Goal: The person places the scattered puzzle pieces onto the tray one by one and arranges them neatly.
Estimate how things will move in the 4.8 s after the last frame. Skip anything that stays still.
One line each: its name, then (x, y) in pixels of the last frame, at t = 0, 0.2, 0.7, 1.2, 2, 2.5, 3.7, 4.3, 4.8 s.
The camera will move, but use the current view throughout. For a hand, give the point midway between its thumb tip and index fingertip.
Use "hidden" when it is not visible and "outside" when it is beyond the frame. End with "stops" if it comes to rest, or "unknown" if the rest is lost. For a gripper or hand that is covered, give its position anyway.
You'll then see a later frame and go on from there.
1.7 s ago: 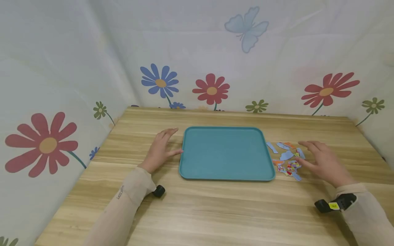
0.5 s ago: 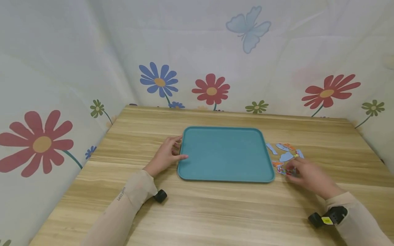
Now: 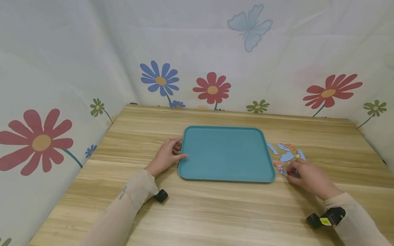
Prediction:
narrow red, white and blue puzzle piece: (288, 174) (287, 174) (287, 174) (288, 172) (270, 147) (246, 143) (215, 143) (216, 146) (218, 146)
right hand: (280, 174) (280, 174) (281, 174) (281, 173) (265, 150) (242, 145) (213, 144) (214, 145) (229, 140)

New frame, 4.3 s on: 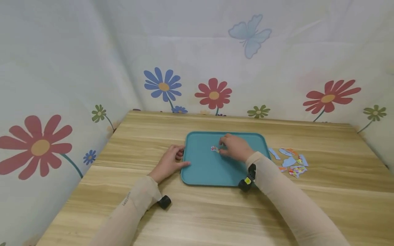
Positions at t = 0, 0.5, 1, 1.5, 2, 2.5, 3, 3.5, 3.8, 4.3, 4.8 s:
orange puzzle piece: (283, 169) (283, 169) (283, 169) (283, 169) (283, 169) (279, 168) (279, 169) (282, 163) (281, 156) (267, 146) (250, 144)
right hand: (215, 148) (230, 144) (251, 146) (268, 157) (271, 166) (272, 168) (274, 168) (277, 164) (276, 158) (264, 148) (247, 145)

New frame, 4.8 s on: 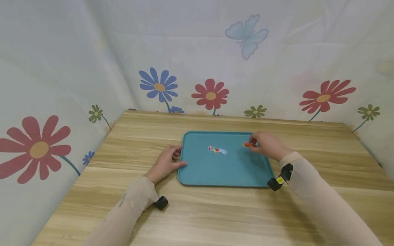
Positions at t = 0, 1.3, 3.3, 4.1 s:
orange puzzle piece: (247, 145) (229, 147) stops
right hand: (245, 146) (226, 148) (262, 145) (277, 155)

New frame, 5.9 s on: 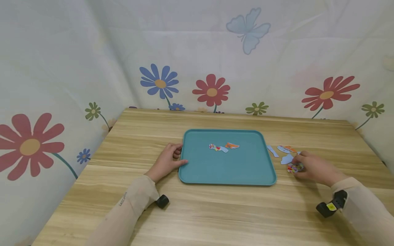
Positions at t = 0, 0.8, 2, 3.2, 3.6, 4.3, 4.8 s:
wide multicolored patterned puzzle piece: (295, 167) (296, 168) (283, 151) (254, 144) (250, 145) (247, 147) (248, 148)
right hand: (286, 170) (287, 170) (275, 153) (248, 145) (244, 146) stops

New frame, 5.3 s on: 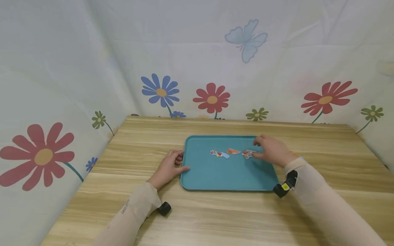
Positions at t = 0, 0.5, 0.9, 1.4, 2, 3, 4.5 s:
right hand: (248, 150) (257, 148) (266, 149) (273, 155) (278, 162) (279, 165) (282, 167)

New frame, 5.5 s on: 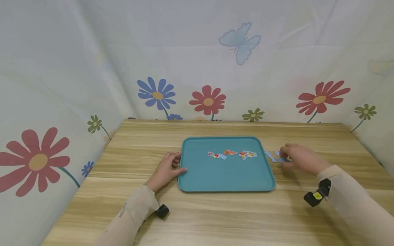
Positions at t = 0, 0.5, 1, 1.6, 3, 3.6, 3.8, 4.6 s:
wide plain light blue puzzle piece: (284, 159) (271, 154) (255, 157) (238, 159) (218, 172) stops
right hand: (275, 161) (263, 156) (248, 158) (232, 160) (213, 172) (217, 167) (220, 164) (242, 154)

